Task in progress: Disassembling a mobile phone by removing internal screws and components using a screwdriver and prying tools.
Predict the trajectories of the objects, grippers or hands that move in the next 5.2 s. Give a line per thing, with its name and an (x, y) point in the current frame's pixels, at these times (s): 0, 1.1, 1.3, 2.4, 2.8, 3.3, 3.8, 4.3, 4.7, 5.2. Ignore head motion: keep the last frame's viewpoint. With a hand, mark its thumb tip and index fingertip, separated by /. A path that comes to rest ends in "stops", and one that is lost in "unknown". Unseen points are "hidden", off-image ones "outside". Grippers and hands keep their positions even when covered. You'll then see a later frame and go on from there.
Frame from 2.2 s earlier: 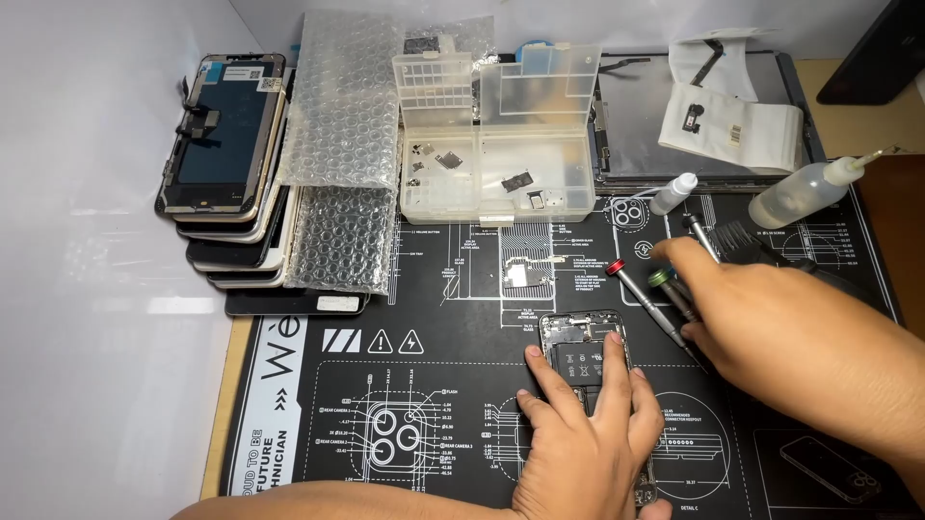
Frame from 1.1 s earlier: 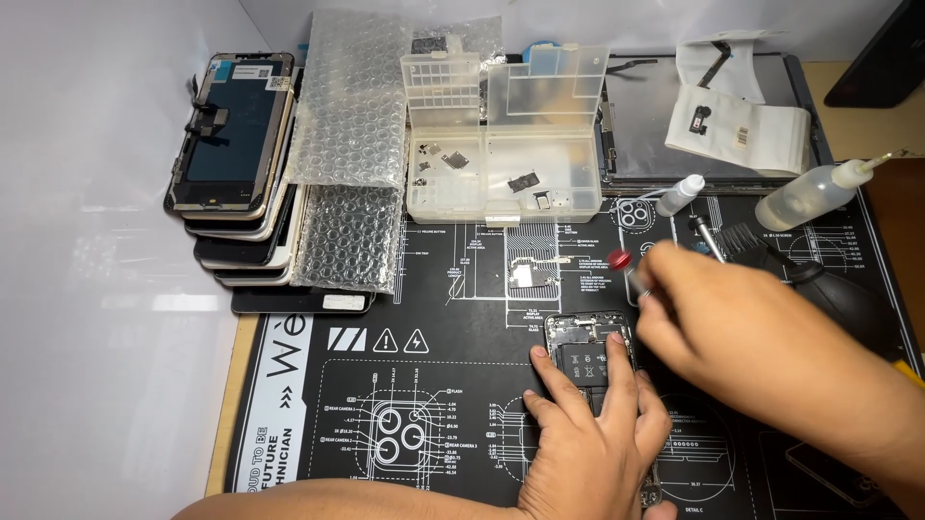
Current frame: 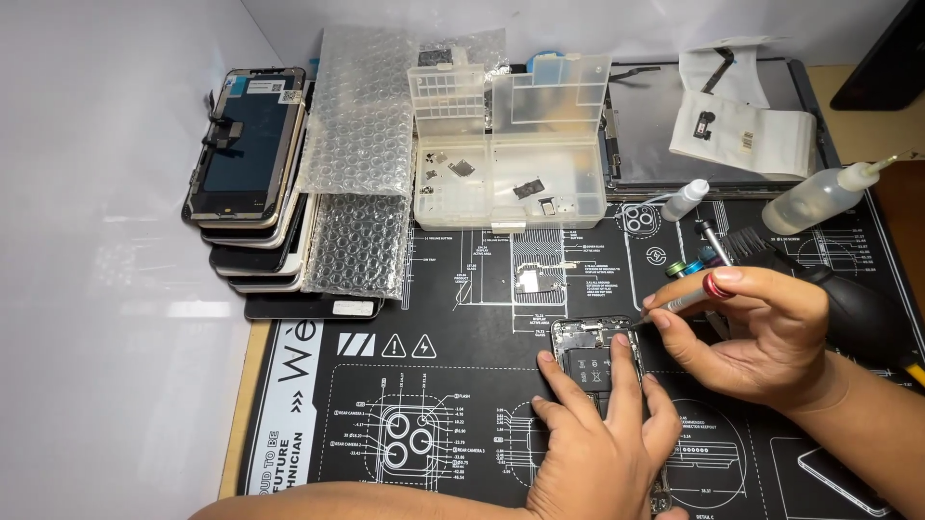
red-capped silver screwdriver: (682, 302) (661, 296) (654, 313) (667, 296) (667, 299) (663, 290) (667, 289) (686, 285) (677, 259) (660, 255)
right hand: (662, 318)/(729, 282) (651, 321)/(688, 259) (657, 327)/(679, 294) (656, 318)/(693, 258) (665, 319)/(699, 263) (664, 315)/(699, 265) (655, 318)/(700, 256) (670, 309)/(751, 250) (652, 262)/(652, 246) (640, 263)/(635, 247)

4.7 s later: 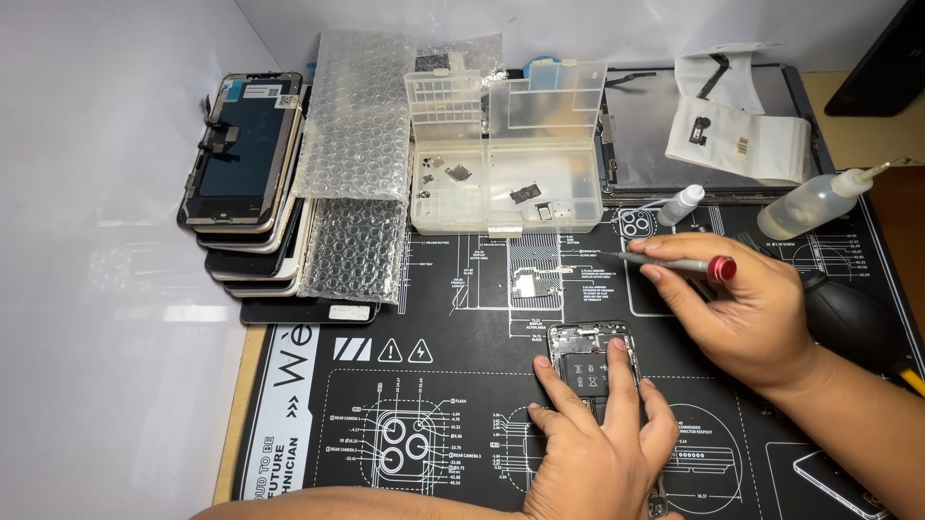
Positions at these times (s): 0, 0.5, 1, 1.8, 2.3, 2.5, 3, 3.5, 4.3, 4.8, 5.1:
red-capped silver screwdriver: (673, 264) (657, 260) (652, 271) (660, 279) (663, 279) (664, 278) (672, 279) (708, 292) (672, 310) (673, 312) (675, 319)
right hand: (649, 267)/(649, 252) (637, 268)/(631, 253) (631, 275)/(611, 255) (629, 278)/(608, 268) (628, 278)/(609, 268) (628, 278)/(610, 269) (633, 276)/(615, 262) (665, 305)/(766, 234) (652, 328)/(700, 284) (647, 331)/(699, 286) (639, 339)/(699, 295)

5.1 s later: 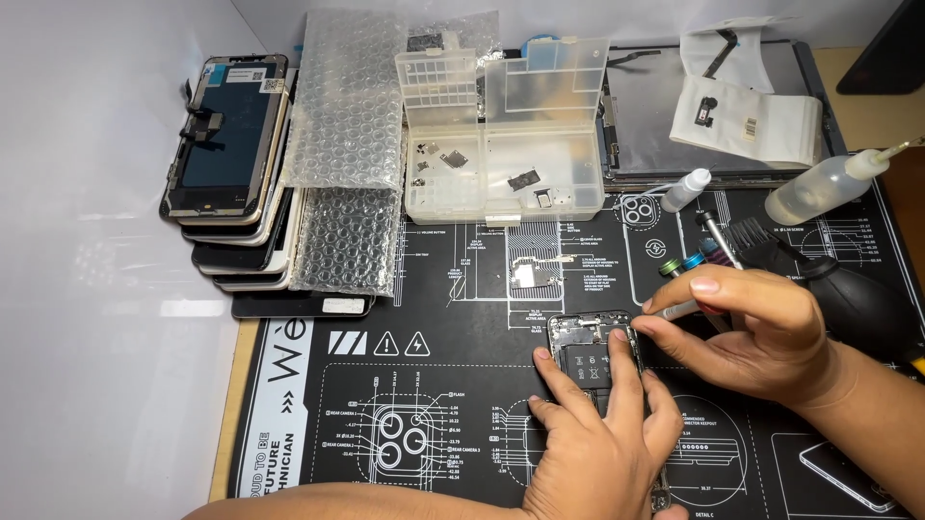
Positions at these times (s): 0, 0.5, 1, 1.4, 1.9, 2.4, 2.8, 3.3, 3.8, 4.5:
red-capped silver screwdriver: (679, 309) (669, 306) (671, 308) (667, 304) (682, 294) (682, 292) (674, 291) (680, 293) (686, 289) (684, 287)
right hand: (642, 330)/(705, 285) (679, 319)/(703, 271) (657, 327)/(700, 279) (659, 330)/(700, 270) (676, 316)/(724, 254) (673, 315)/(722, 255) (667, 315)/(706, 254) (672, 317)/(721, 257) (664, 314)/(724, 245) (669, 308)/(725, 241)

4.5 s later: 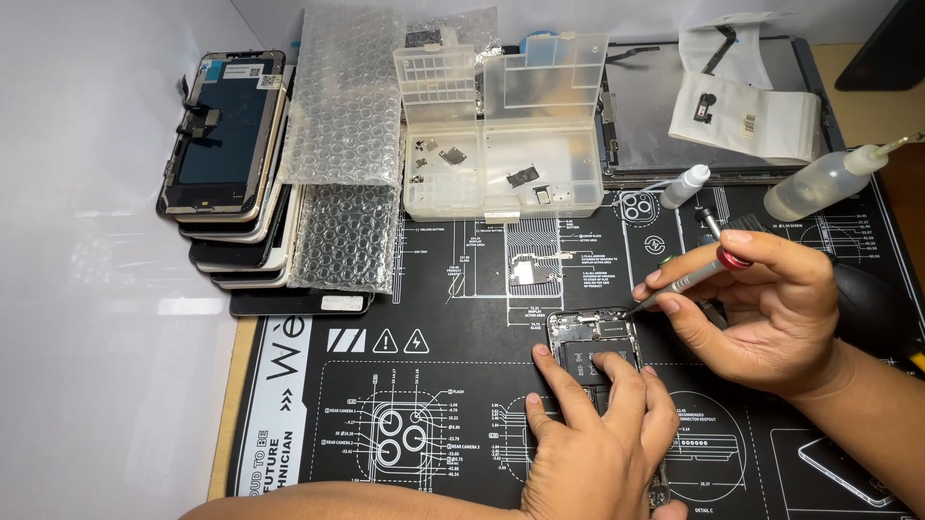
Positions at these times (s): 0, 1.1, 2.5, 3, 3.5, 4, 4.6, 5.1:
red-capped silver screwdriver: (684, 283) (655, 267) (681, 285) (717, 303) (675, 314) (673, 319) stops
left hand: (686, 512)/(649, 371) (686, 512)/(648, 369) (686, 510)/(647, 369) (687, 511)/(648, 370) (682, 503)/(633, 367) (683, 507)/(632, 357) stops
right hand: (668, 304)/(724, 237) (638, 279)/(638, 259) (639, 289)/(614, 277) (660, 290)/(662, 286) (651, 337)/(713, 288) (643, 340)/(704, 300) (651, 345)/(707, 306) (651, 349)/(709, 303)

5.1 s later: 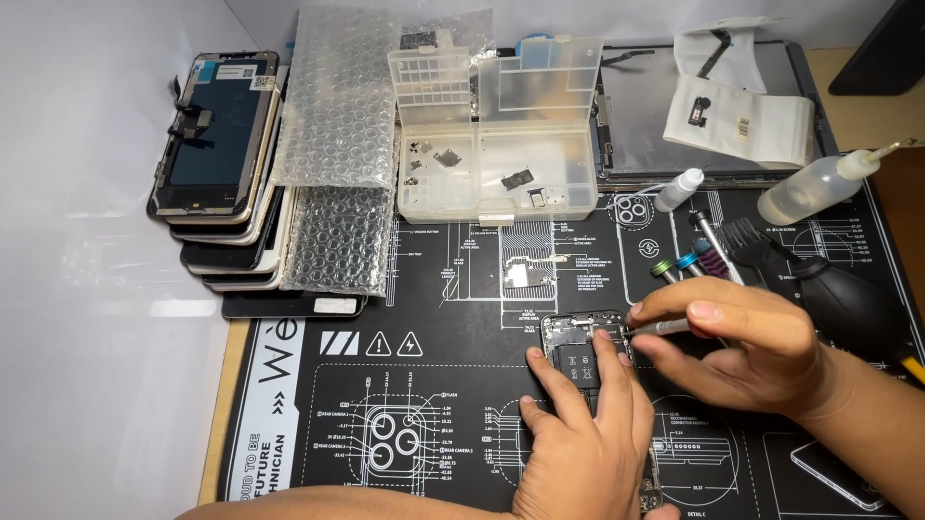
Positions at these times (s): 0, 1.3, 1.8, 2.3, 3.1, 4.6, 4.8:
red-capped silver screwdriver: (666, 326) (674, 302) (673, 278) (663, 273) (657, 314) (702, 351) (705, 349)
right hand: (643, 351)/(699, 305) (669, 323)/(713, 269) (640, 284)/(646, 261) (637, 281)/(637, 262) (625, 312)/(618, 299) (650, 346)/(644, 338) (652, 343)/(644, 335)

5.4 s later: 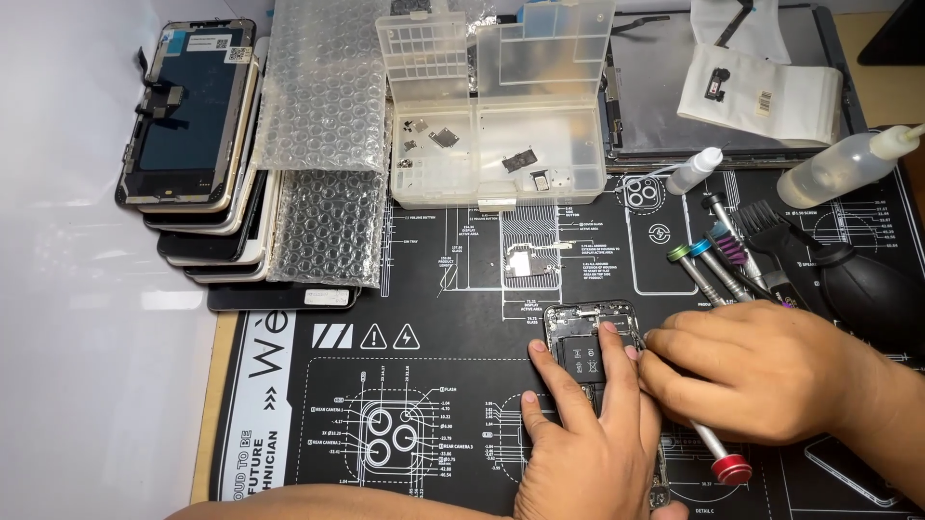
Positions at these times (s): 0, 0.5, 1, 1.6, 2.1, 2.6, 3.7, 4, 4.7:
red-capped silver screwdriver: (701, 429) (702, 436) (695, 437) (704, 436) (709, 416) (702, 367) (671, 347) (692, 329) (744, 296)
left hand: (684, 506)/(637, 353) (686, 506)/(635, 349) (680, 480)/(630, 349) (676, 450)/(633, 351) (681, 504)/(647, 354) stops
right hand: (653, 388)/(653, 363) (658, 394)/(639, 356) (662, 376)/(642, 352) (670, 387)/(647, 359) (654, 382)/(648, 354) (679, 343)/(657, 325) (637, 337)/(640, 325) (680, 336)/(648, 321) (676, 311)/(659, 311)

